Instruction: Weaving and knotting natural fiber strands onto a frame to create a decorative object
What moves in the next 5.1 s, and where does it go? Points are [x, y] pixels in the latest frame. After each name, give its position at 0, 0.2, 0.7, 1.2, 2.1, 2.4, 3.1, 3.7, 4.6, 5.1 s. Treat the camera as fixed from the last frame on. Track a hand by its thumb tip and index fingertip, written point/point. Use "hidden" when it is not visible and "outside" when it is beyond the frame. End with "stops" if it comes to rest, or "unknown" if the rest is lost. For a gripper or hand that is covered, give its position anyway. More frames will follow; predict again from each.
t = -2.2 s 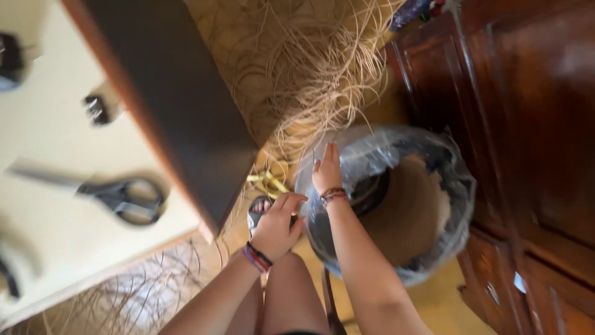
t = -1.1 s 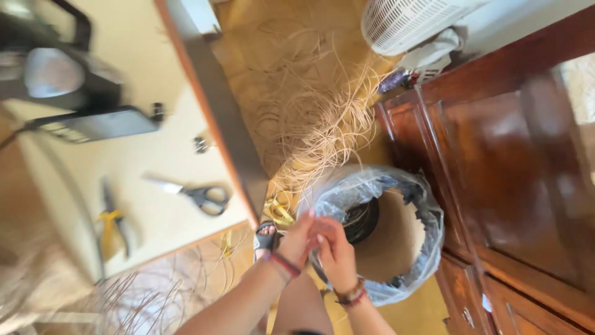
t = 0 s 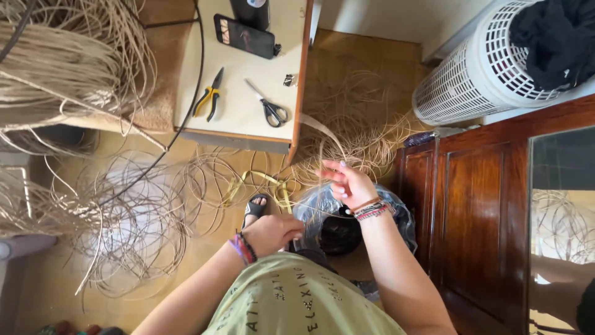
long tan fiber strand: [340, 156] [332, 163] [352, 203] [352, 177] [333, 164] [304, 180] [344, 209] [309, 169] [316, 164] [361, 172]
left hand: [303, 234]/[303, 231] [307, 239]/[303, 236] [305, 196]/[309, 196] [278, 188]/[280, 185] [245, 188]/[251, 192] [305, 199]/[306, 196] [214, 186]/[222, 186] [265, 191]/[273, 185] [280, 180]/[282, 184] [354, 172]/[358, 172]
right hand: [340, 162]/[324, 162] [332, 169]/[314, 174] [391, 204]/[380, 204] [354, 193]/[345, 190] [342, 178]/[335, 177] [309, 188]/[305, 186] [353, 160]/[345, 161] [325, 166]/[310, 159] [346, 150]/[334, 144] [349, 196]/[348, 185]

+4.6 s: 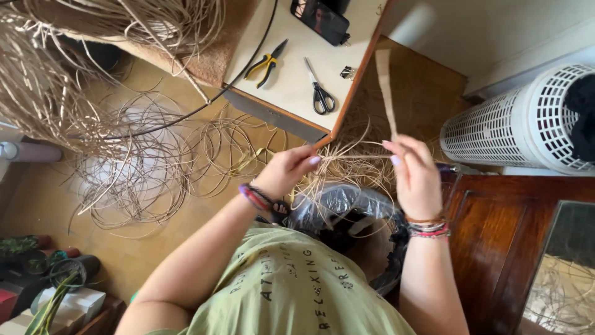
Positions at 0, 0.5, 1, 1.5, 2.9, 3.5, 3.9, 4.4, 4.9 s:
long tan fiber strand: [361, 157] [399, 178] [406, 181] [407, 152] [400, 169] [414, 177] [423, 179] [420, 173] [447, 154]
left hand: [320, 162]/[319, 166] [396, 176]/[399, 177] [386, 187]/[386, 187] [378, 167]/[375, 165] [396, 183]/[400, 180] [389, 156]/[391, 155] [412, 158]/[409, 159] [411, 186]/[405, 187] [376, 136]/[381, 138]
right hand: [397, 152]/[386, 143] [378, 198]/[379, 187] [424, 180]/[410, 174] [403, 173]/[399, 177] [403, 180]/[395, 186] [435, 204]/[435, 196] [446, 204]/[436, 198] [422, 177]/[420, 179] [482, 196]/[463, 200]

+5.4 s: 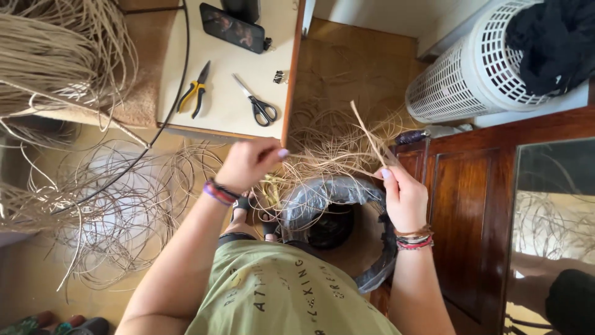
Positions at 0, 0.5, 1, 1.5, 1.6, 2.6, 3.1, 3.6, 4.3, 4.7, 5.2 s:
long tan fiber strand: [344, 166] [324, 143] [285, 174] [221, 203] [211, 213] [89, 194] [135, 209] [129, 214] [125, 218] [120, 205] [119, 214]
left hand: [283, 154]/[283, 152] [280, 173]/[276, 171] [284, 204]/[286, 197] [217, 218]/[213, 210] [180, 215]/[175, 210] [33, 183]/[41, 180] [118, 225]/[114, 211] [85, 251]/[49, 226] [102, 256]/[67, 228] [70, 250]/[69, 248] [78, 246]/[88, 231]
right hand: [384, 170]/[377, 174] [353, 175]/[343, 178] [295, 194]/[293, 188] [248, 205]/[244, 217] [247, 204]/[244, 205] [134, 200]/[132, 199] [152, 204]/[149, 209] [178, 192]/[177, 194] [162, 201]/[167, 202] [189, 181]/[191, 184] [153, 200]/[156, 205]

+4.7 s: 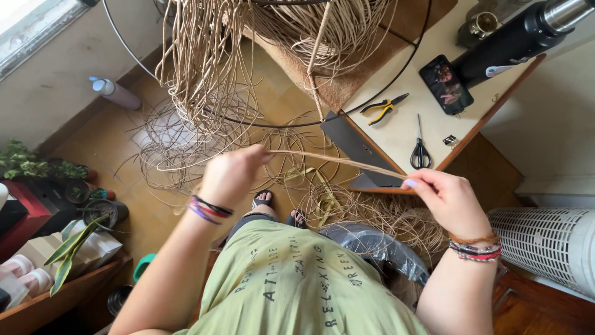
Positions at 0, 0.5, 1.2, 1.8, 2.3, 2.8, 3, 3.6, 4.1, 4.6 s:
long tan fiber strand: [337, 160] [336, 167] [302, 146] [281, 123] [289, 115] [292, 92] [294, 75] [270, 19] [294, 27] [304, 24]
left hand: [266, 162]/[264, 160] [283, 166]/[298, 161] [237, 149]/[239, 146] [231, 125]/[229, 124] [267, 116]/[274, 111] [255, 79]/[257, 87] [259, 67]/[257, 78] [285, 53]/[285, 57] [293, 38]/[279, 26] [304, 15]/[303, 21]
right hand: [413, 183]/[405, 185] [378, 177]/[369, 180] [371, 160]/[363, 167] [339, 132]/[331, 140] [315, 119]/[306, 121] [331, 103]/[333, 108] [336, 87]/[341, 92] [312, 12]/[300, 22] [300, 14]/outside [305, 56]/[305, 52]

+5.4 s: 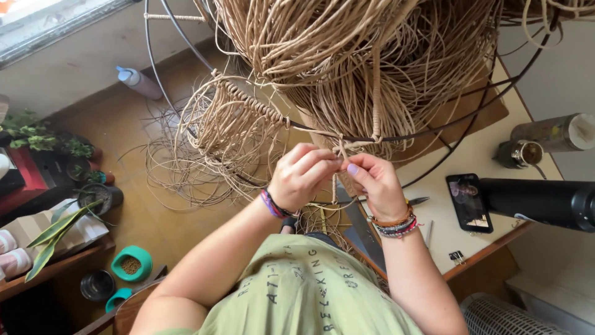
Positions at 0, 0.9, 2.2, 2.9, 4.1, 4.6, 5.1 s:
long tan fiber strand: [341, 154] [337, 151] [325, 158] [321, 151] [305, 171] [310, 178] [315, 167]
left hand: [336, 167]/[339, 165] [331, 152]/[329, 154] [319, 170]/[305, 177] [323, 163]/[318, 168] [274, 197]/[264, 202] [285, 205]/[279, 207] [319, 171]/[318, 177]
right hand: [350, 165]/[342, 165] [344, 156]/[338, 155] [334, 159]/[326, 157] [331, 157]/[323, 158] stops

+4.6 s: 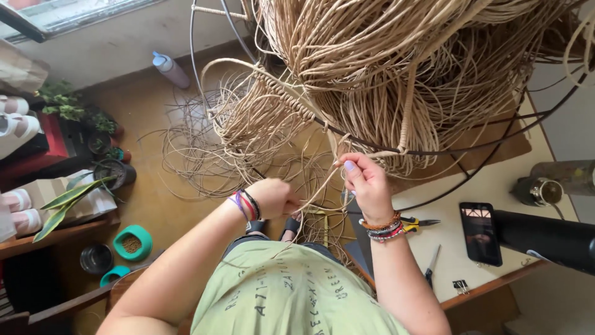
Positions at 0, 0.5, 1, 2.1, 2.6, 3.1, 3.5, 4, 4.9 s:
long tan fiber strand: [324, 184] [330, 174] [330, 168] [330, 173] [342, 153] [344, 145] [344, 152] [349, 161] [336, 170]
left hand: [295, 207]/[289, 209] [334, 178]/[333, 184] [316, 181]/[313, 181] [330, 192]/[321, 195] [340, 165]/[334, 167] [346, 109]/[337, 115] [327, 104]/[342, 133] [309, 82]/[319, 119] [309, 166]/[312, 183]
right hand: [350, 162]/[340, 161] [348, 165]/[339, 163] [345, 164]/[339, 161] [346, 162]/[342, 159] [352, 168]/[347, 162] [350, 169]/[340, 166] [345, 170]/[336, 192] [350, 172]/[344, 203] [324, 225]/[317, 223]

